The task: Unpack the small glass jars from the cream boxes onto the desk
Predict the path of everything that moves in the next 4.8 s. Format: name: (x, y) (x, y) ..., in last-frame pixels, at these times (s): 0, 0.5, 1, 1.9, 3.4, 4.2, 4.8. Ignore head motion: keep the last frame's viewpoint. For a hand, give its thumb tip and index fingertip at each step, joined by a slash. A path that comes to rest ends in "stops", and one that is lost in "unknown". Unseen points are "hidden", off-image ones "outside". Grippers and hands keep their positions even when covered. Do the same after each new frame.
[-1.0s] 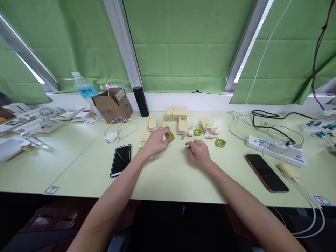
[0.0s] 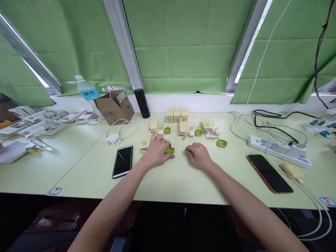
small cream box: (170, 116) (170, 116) (170, 116) (177, 115) (181, 123) (188, 151) (193, 140)
left hand: (174, 156)/(171, 150) (173, 155)/(174, 149) (166, 146)/(168, 141) (171, 118)/(174, 112) (177, 127)/(178, 116) (185, 154)/(183, 144) (191, 157)/(189, 143)
right hand: (188, 151)/(186, 153) (187, 151)/(186, 153) (188, 151)/(187, 154) (188, 154)/(185, 155) (192, 143)/(191, 139) (191, 154)/(187, 140) (196, 142)/(191, 136)

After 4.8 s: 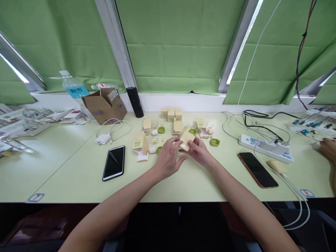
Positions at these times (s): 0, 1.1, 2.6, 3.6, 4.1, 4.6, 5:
small cream box: (187, 139) (180, 138) (186, 134) (178, 143) (183, 146) (185, 148) (180, 141)
left hand: (185, 156)/(183, 142) (173, 149)/(179, 142) (181, 153)/(176, 139) (178, 151)/(177, 138) (179, 153)/(180, 140) (177, 155)/(181, 141) (174, 149)/(176, 137)
right hand: (189, 141)/(185, 136) (185, 147)/(179, 137) (187, 142)/(187, 135) (188, 146)/(183, 141) (189, 148)/(185, 147) (188, 153)/(184, 145) (192, 137)/(195, 140)

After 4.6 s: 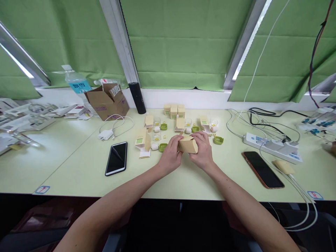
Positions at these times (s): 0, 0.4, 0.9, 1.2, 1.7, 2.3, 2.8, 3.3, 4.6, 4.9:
small cream box: (187, 146) (183, 138) (171, 128) (179, 132) (189, 133) (191, 133) (195, 132) (190, 134) hidden (169, 122)
small clear glass jar: hidden (192, 136) (192, 144) stops
green plastic lid: hidden (194, 134) (192, 142) stops
left hand: (180, 152)/(184, 138) (176, 146)/(179, 134) (175, 138)/(168, 128) (182, 140)/(176, 132) (186, 146)/(179, 132) (183, 145)/(179, 137) (184, 148)/(180, 136) (181, 144)/(180, 136) unknown
right hand: (190, 150)/(186, 143) (195, 135)/(198, 138) (196, 141)/(195, 142) (193, 138)/(194, 135) (186, 141)/(188, 133) (190, 141)/(191, 130) (196, 134)/(195, 131) (193, 135)/(190, 133) (201, 129)/(199, 129) (199, 130)/(197, 131)

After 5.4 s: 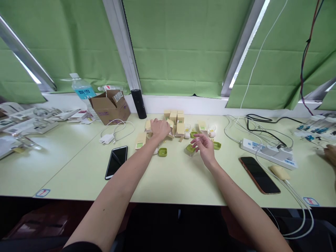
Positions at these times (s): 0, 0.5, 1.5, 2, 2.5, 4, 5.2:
green plastic lid: (191, 148) (191, 148) (189, 152) (187, 152) (195, 141) (190, 148) (183, 146)
small white cylindrical insert: hidden hidden hidden hidden (192, 144) (187, 152) (185, 147)
left hand: (167, 123)/(165, 129) (167, 123)/(164, 129) (188, 159)/(190, 145) (189, 160)/(188, 142) (189, 160)/(187, 143) (187, 157)/(191, 142) (184, 148)/(186, 141)
right hand: (195, 137)/(194, 137) (197, 137)/(196, 136) (193, 151)/(187, 150) (188, 150)/(188, 152) (196, 136)/(199, 139) (189, 144)/(191, 147) (187, 150)/(181, 143)

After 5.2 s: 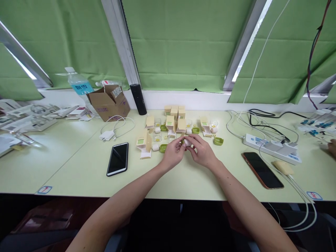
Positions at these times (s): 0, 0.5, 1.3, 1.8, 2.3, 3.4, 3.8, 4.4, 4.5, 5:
green plastic lid: (185, 141) (184, 141) (184, 141) (166, 124) (172, 126) (185, 141) stops
small white cylindrical insert: (187, 143) (187, 143) (189, 141) (178, 146) (174, 149) hidden hidden hidden hidden hidden
left hand: (186, 144)/(188, 137) (182, 143)/(189, 142) (185, 145)/(188, 136) (168, 128)/(164, 120) (175, 130)/(171, 122) (184, 146)/(186, 134) (181, 137)/(183, 139) (185, 140)/(183, 147) (184, 140)/(183, 147) (184, 137)/(184, 146)
right hand: (189, 146)/(183, 138) (188, 146)/(183, 140) (190, 143)/(189, 137) (179, 149)/(176, 142) (175, 151)/(174, 150) (189, 146)/(186, 135) (188, 146)/(187, 136) stops

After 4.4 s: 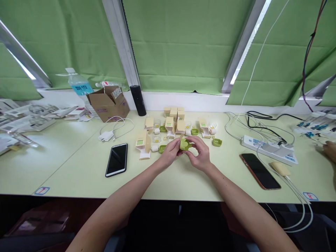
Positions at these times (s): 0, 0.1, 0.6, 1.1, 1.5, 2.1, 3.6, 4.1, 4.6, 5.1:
green plastic lid: (184, 144) (185, 144) (186, 144) (184, 144) (184, 145) (183, 143) (163, 127) (181, 142) (183, 150) (182, 151)
left hand: (184, 140)/(182, 148) (184, 141)/(182, 148) (183, 138)/(183, 147) (184, 138)/(183, 146) (185, 140)/(183, 146) (181, 137)/(184, 143) (168, 128)/(167, 127) (179, 145)/(179, 146) (187, 156)/(182, 153) (170, 141)/(174, 137)
right hand: (185, 149)/(185, 140) (185, 150)/(185, 140) (187, 148)/(187, 139) (185, 149)/(185, 140) (185, 149)/(184, 140) (186, 147)/(184, 139) (184, 143)/(180, 144) (189, 147)/(186, 145) (191, 151)/(187, 147) (185, 156)/(182, 145)

